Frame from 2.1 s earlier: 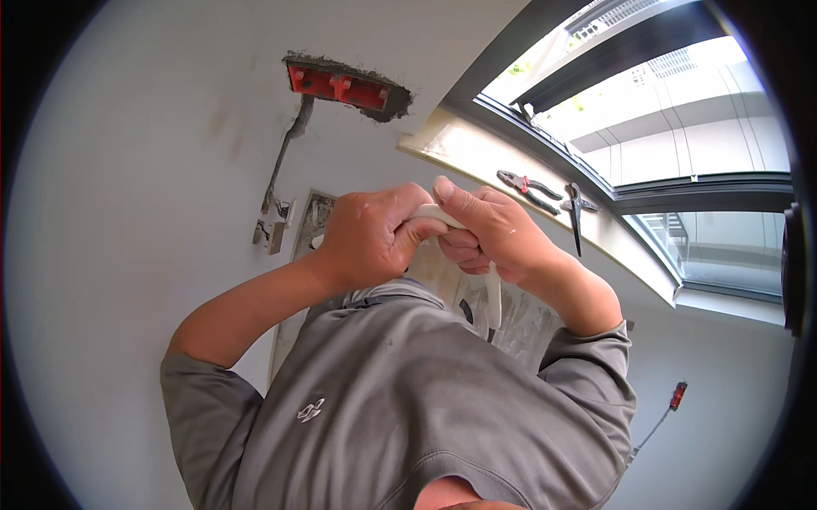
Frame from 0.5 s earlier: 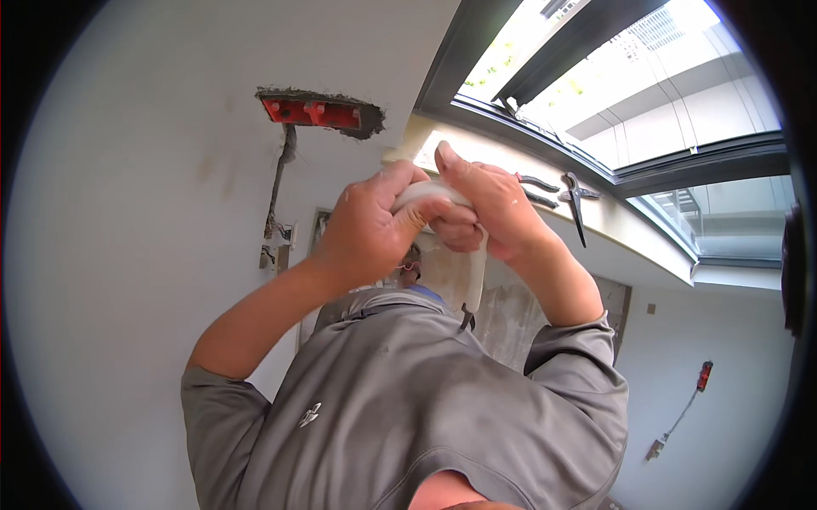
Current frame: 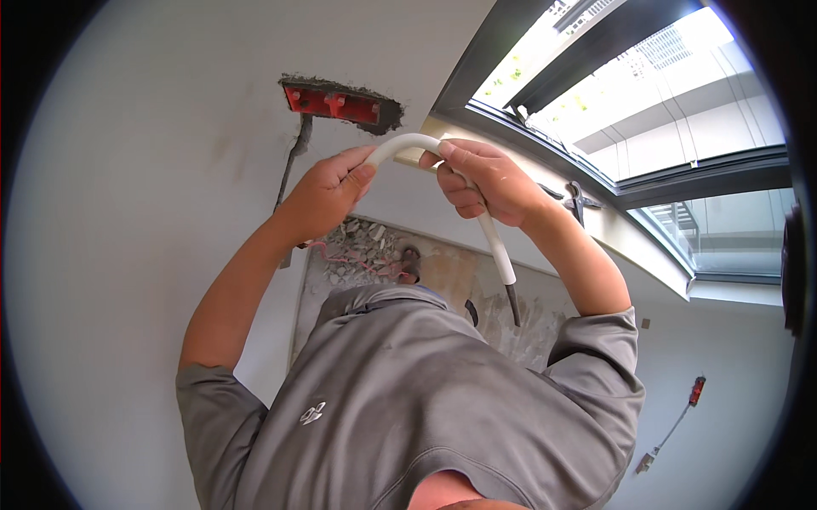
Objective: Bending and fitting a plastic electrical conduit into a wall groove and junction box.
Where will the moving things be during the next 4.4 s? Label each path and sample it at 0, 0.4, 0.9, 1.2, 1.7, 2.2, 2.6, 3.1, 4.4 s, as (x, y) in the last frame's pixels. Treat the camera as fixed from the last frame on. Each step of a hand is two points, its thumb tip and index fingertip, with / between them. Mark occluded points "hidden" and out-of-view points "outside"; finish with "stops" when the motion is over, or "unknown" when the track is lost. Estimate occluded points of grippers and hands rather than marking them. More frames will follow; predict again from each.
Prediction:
short white plastic conduit with bending spring and red pull wire: (415, 140) (412, 169) (397, 201) (402, 262) (442, 338) (552, 390) (558, 430) (592, 407) (651, 433)
left hand: (374, 166)/(384, 165) (374, 193)/(373, 176) (347, 221)/(349, 205) (371, 257)/(378, 252) (406, 342)/(413, 335) (568, 316)/(567, 310) (627, 389)/(630, 392) (640, 367)/(636, 369) (673, 401)/(670, 402)
right hand: (445, 141)/(425, 165) (436, 177)/(441, 207) (420, 249)/(421, 236) (406, 287)/(418, 272) (449, 366)/(454, 352) (543, 409)/(541, 396) (549, 423)/(554, 421) (572, 438)/(573, 441) (638, 456)/(635, 459)

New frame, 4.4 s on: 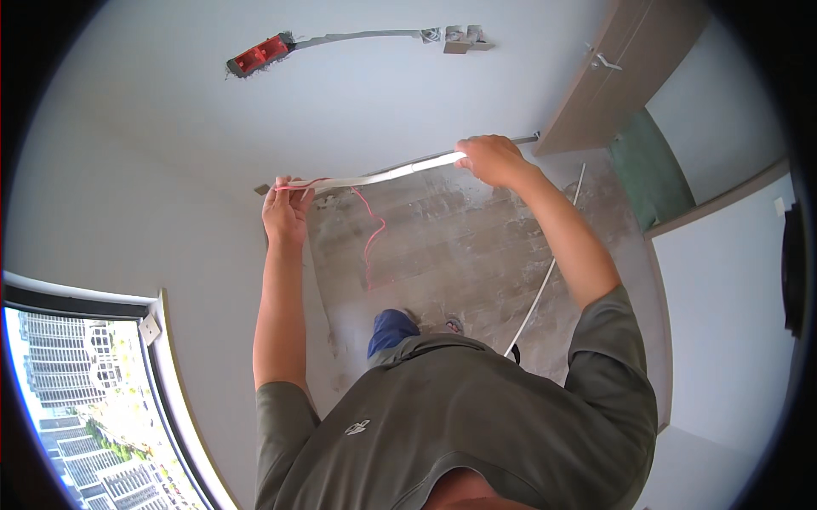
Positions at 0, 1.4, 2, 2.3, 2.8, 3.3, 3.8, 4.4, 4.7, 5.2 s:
short white plastic conduit with bending spring and red pull wire: (386, 176) (359, 47) (346, 63) (356, 65) (361, 66) (367, 49) (357, 50) (361, 51) (357, 70) (351, 79)
left hand: (279, 178)/(290, 177) (293, 49)/(301, 54) (288, 73)/(297, 76) (297, 67)/(300, 72) (308, 64)/(312, 68) (310, 59)/(317, 62) (301, 55)/(309, 60) (294, 55)/(302, 62) (296, 69)/(304, 71) (302, 66)/(315, 71)
right hand: (462, 165)/(471, 162) (408, 65)/(412, 64) (393, 78)/(401, 75) (408, 75)/(410, 68) (413, 74)/(412, 67) (413, 54)/(415, 50) (410, 54)/(410, 48) (414, 55)/(421, 56) (411, 87)/(407, 88) (372, 92)/(366, 97)

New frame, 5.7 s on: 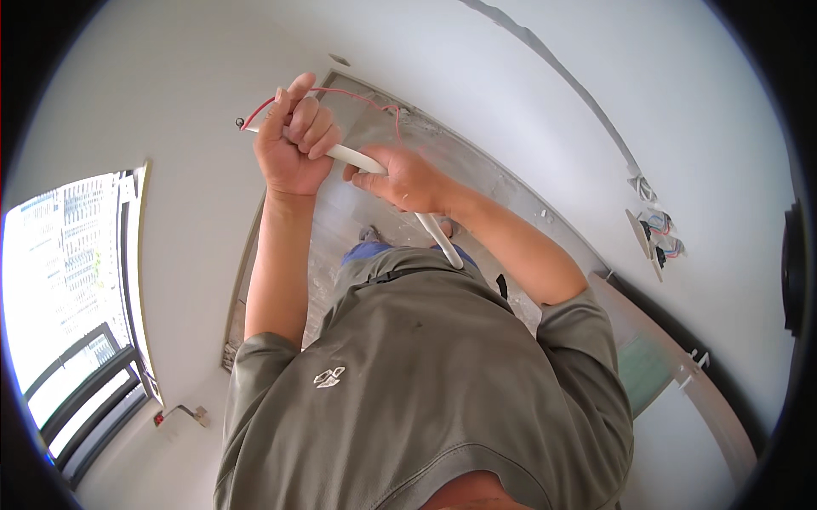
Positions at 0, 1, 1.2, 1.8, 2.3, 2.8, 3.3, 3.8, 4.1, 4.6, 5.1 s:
short white plastic conduit with bending spring and red pull wire: (370, 164) (195, 334) (185, 343) (173, 349) (200, 391) (211, 422) (212, 427) (200, 425) (198, 426) (206, 444) (203, 442)
left hand: (288, 92)/(310, 71) (162, 314)/(164, 316) (154, 331)/(153, 331) (151, 354)/(148, 351) (200, 413)/(195, 413) (219, 427)/(214, 430) (218, 435)/(222, 446) (206, 435)/(208, 438) (206, 437)/(211, 442) (211, 451)/(218, 455) (207, 446)/(211, 448)
right hand: (356, 181)/(347, 176) (213, 345)/(224, 345) (201, 353)/(210, 353) (192, 357)/(201, 356) (198, 389)/(206, 384) (206, 423)/(213, 419) (205, 421)/(211, 413) (192, 410)/(190, 405) (188, 410)/(184, 405) (195, 431)/(190, 425) (197, 434)/(192, 432)

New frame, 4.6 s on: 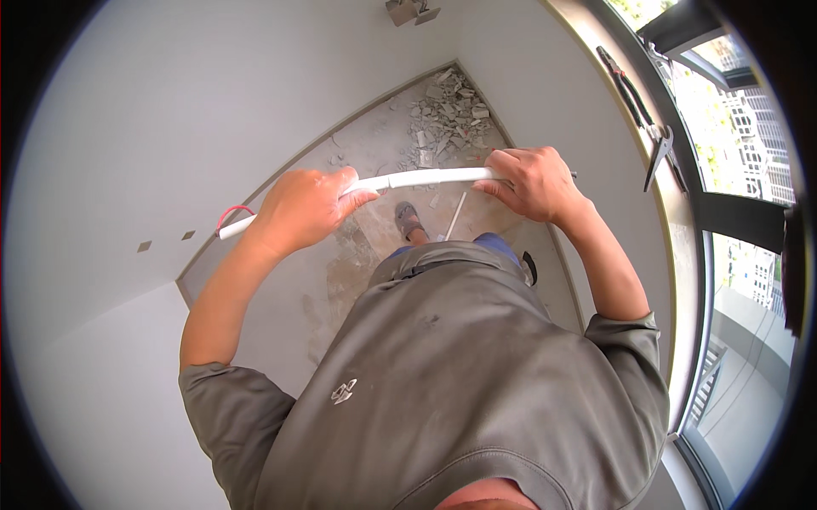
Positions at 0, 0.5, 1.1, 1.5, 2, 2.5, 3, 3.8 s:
short white plastic conduit with bending spring and red pull wire: (402, 180) (387, 93) (439, 40) (473, 25) (476, 28) (479, 24) (470, 27) (462, 2)
left hand: (369, 196)/(339, 197) (363, 104)/(347, 102) (345, 69)/(338, 66) (391, 34)/(385, 32) (415, 19)/(410, 8) (415, 13)/(410, 10) (420, 20)/(406, 21) outside/(400, 12)
right hand: (477, 188)/(503, 175) (429, 98)/(447, 86) (482, 33)/(503, 36) (536, 38)/(549, 43) (519, 55)/(531, 60) (514, 41)/(527, 47) (460, 25)/(483, 35) (450, 7)/(479, 7)

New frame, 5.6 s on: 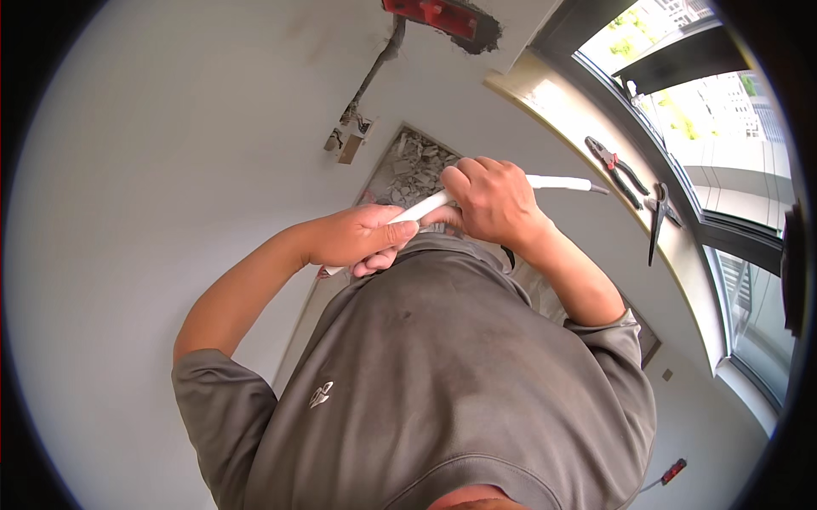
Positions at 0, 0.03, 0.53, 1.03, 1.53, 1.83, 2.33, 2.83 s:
short white plastic conduit with bending spring and red pull wire: (444, 196) (444, 193) (451, 184) (455, 177) (462, 164) (468, 151) (459, 139) (462, 180)
left hand: (416, 220)/(397, 245) (420, 224)/(399, 245) (419, 209)/(415, 239) (412, 213)/(407, 228) (439, 194)/(428, 211) (440, 175)/(443, 197) (414, 163)/(415, 195) (416, 194)/(402, 192)
right hand: (426, 219)/(467, 190) (426, 217)/(467, 190) (432, 203)/(476, 180) (447, 190)/(480, 172) (450, 178)/(489, 158) (451, 165)/(491, 152) (437, 155)/(479, 149) (455, 163)/(467, 204)

